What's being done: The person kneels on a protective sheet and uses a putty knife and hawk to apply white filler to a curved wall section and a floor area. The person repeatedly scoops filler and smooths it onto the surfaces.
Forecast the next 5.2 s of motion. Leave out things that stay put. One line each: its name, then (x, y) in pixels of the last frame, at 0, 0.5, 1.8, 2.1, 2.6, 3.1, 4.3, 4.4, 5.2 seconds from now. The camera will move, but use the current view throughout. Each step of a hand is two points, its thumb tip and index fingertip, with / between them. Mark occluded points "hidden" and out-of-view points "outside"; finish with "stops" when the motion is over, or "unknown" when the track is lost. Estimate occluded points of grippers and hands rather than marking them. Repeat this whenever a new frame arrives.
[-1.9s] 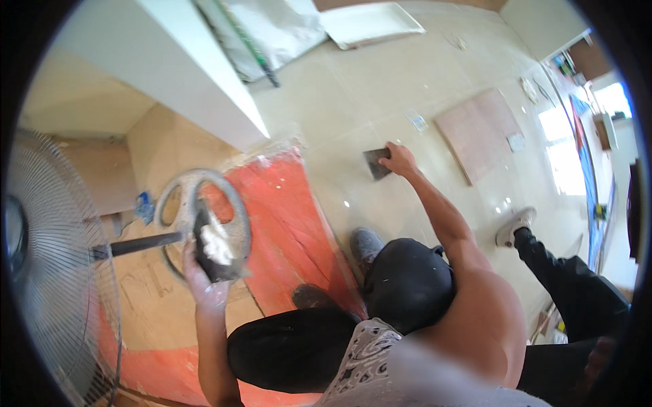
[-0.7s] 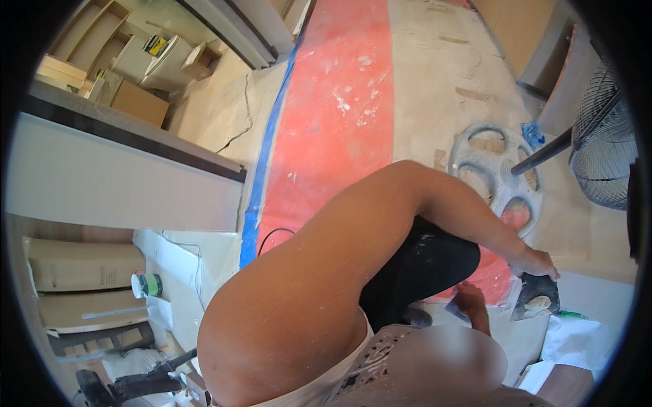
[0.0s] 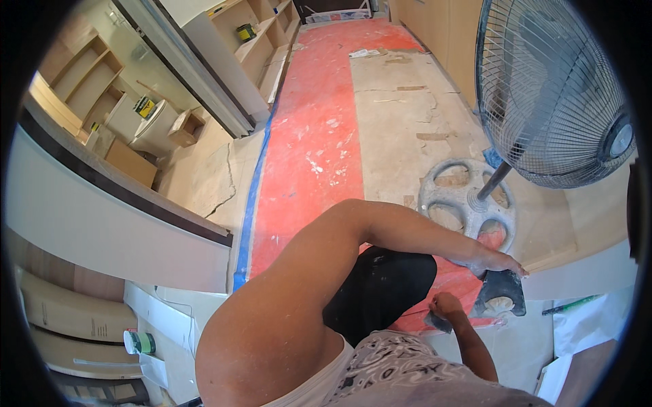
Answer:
flat metal putty scraper: (438, 322) (437, 320) (448, 314) (457, 370) outside hidden hidden hidden hidden
right hand: (431, 305)/(435, 304) (429, 304)/(432, 302) (450, 300)/(453, 303) (476, 366)/(469, 370) outside unknown

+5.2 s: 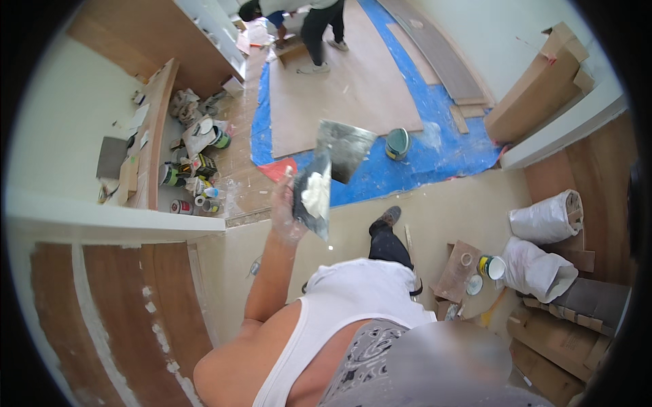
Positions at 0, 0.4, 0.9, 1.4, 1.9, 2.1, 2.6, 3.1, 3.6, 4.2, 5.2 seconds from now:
wide metal plate with white filler (hawk): (314, 196) (318, 105) (345, 80) (371, 18) outside outside outside outside outside outside outside
flat metal putty scraper: (346, 149) (339, 78) (354, 76) (378, 13) outside outside outside outside outside outside outside
small green bucket with white handle: (397, 143) (397, 143) (401, 144) (430, 128) (448, 64) (433, 28) (423, 3) outside outside (281, 7) (279, 13)
left hand: (281, 171)/(309, 167) (306, 79)/(320, 85) (337, 64)/(342, 77) (359, 12)/(365, 18) outside outside outside outside outside outside outside
right hand: (415, 291)/(415, 292) (418, 161)/(421, 161) (397, 146)/(407, 148) (435, 135)/(439, 138) (452, 64)/(455, 67) (442, 32)/(445, 34) (431, 0)/(433, 4) outside outside (289, 9)/(288, 13) outside

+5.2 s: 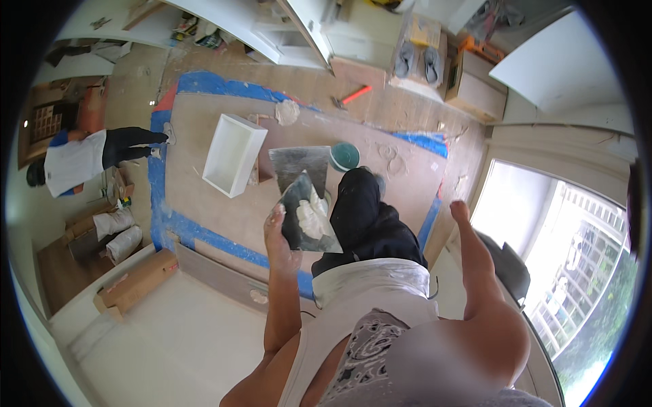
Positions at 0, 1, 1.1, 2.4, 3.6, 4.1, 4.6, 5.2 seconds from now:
wide metal plate with white filler (hawk): (309, 217) (178, 166) (169, 161) (176, 80) (120, 99) (122, 68) (63, 80) (55, 68)
flat metal putty scraper: (301, 166) (166, 115) (156, 110) (175, 31) outside outside hidden hidden
left hand: (276, 207)/(292, 197) (151, 170)/(165, 153) (143, 166)/(155, 150) (144, 89)/(164, 74) (97, 109)/(129, 90) (98, 85)/(123, 65) (42, 102)/(61, 77) unknown
right hand: (448, 205)/(449, 205) (343, 52)/(345, 49) (337, 42)/(339, 38) (202, 29)/(205, 34) outside unknown

